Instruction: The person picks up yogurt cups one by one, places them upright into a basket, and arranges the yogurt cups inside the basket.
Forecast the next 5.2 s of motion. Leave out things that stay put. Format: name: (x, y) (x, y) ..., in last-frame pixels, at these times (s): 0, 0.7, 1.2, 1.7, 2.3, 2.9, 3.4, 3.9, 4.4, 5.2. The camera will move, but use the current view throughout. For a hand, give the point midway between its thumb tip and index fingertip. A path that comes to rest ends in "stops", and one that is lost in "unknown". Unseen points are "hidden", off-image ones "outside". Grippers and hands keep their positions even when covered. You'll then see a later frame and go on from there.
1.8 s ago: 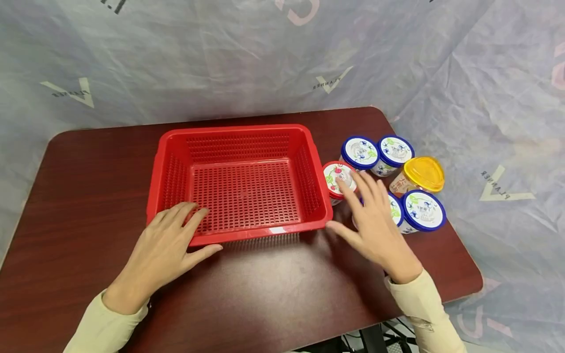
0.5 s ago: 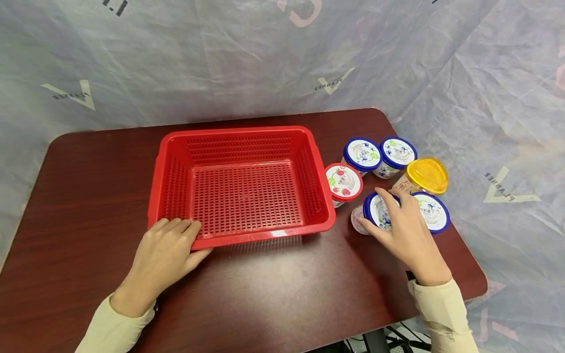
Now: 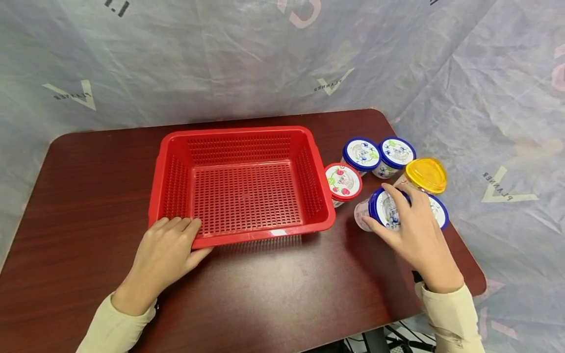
blue-lidded yogurt cup: (380, 210) (382, 199) (372, 188) (354, 182) (336, 173) (320, 168) (308, 164) (296, 162) (294, 161) (286, 163)
right hand: (376, 205) (377, 193) (365, 182) (347, 178) (328, 169) (312, 164) (298, 164) (286, 161) (283, 161) (275, 166)

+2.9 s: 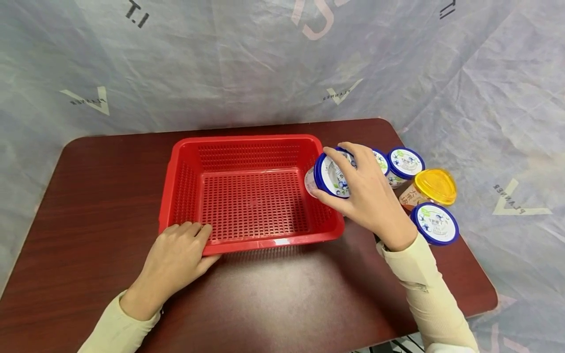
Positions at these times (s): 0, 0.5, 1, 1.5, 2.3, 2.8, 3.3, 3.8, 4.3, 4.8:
blue-lidded yogurt cup: (329, 176) (317, 172) (305, 170) (302, 169) (294, 170) stops
right hand: (321, 172) (307, 172) (295, 168) (292, 168) (283, 173) (282, 173) (297, 176) (327, 177) (341, 179) (336, 182)

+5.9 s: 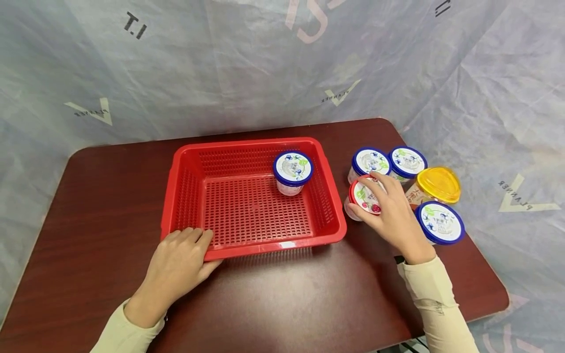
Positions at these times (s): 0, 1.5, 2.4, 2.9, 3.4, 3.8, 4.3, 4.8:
red-lidded strawberry yogurt cup: (365, 199) (384, 197) (381, 198) (374, 198) (365, 197) (355, 199) (339, 197) (326, 201)
right hand: (357, 196) (378, 198) (376, 198) (369, 199) (359, 200) (348, 201) (332, 201) (318, 206)

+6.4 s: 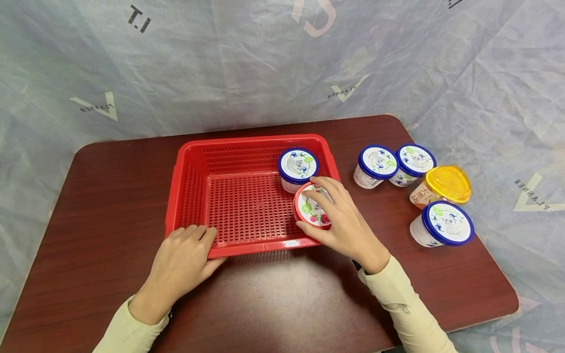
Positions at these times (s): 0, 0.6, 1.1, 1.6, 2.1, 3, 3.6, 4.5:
right hand: (302, 210) (298, 208) (296, 208) (294, 211) (294, 211) (309, 213) (328, 218) (372, 215)

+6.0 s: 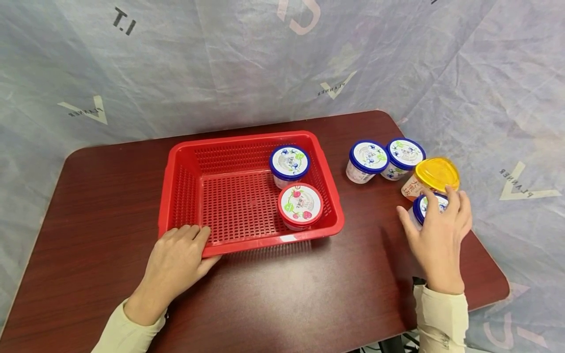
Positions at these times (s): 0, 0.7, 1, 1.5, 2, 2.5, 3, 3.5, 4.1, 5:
blue-lidded yogurt cup: (431, 214) (430, 213) (431, 214) (421, 218) (417, 220) (413, 218) (401, 215) (391, 213) (378, 202) (376, 198)
right hand: (414, 200) (423, 199) (428, 200) (420, 206) (418, 209) (413, 209) (400, 207) (390, 203) (376, 195) (373, 189)

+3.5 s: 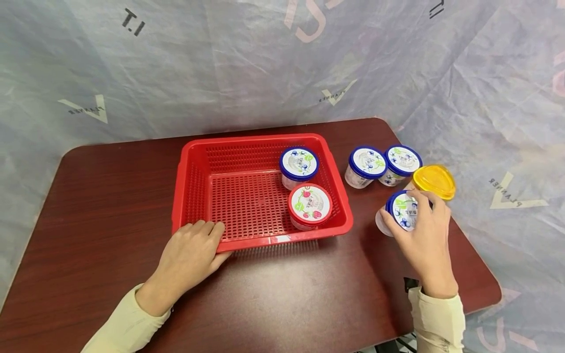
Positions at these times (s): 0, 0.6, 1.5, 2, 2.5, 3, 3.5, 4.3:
blue-lidded yogurt cup: (402, 213) (391, 202) (391, 198) (388, 193) (383, 189) (373, 185) (368, 182) (356, 176)
right hand: (398, 205) (386, 196) (383, 190) (378, 185) (370, 184) (363, 180) (358, 179) (345, 172)

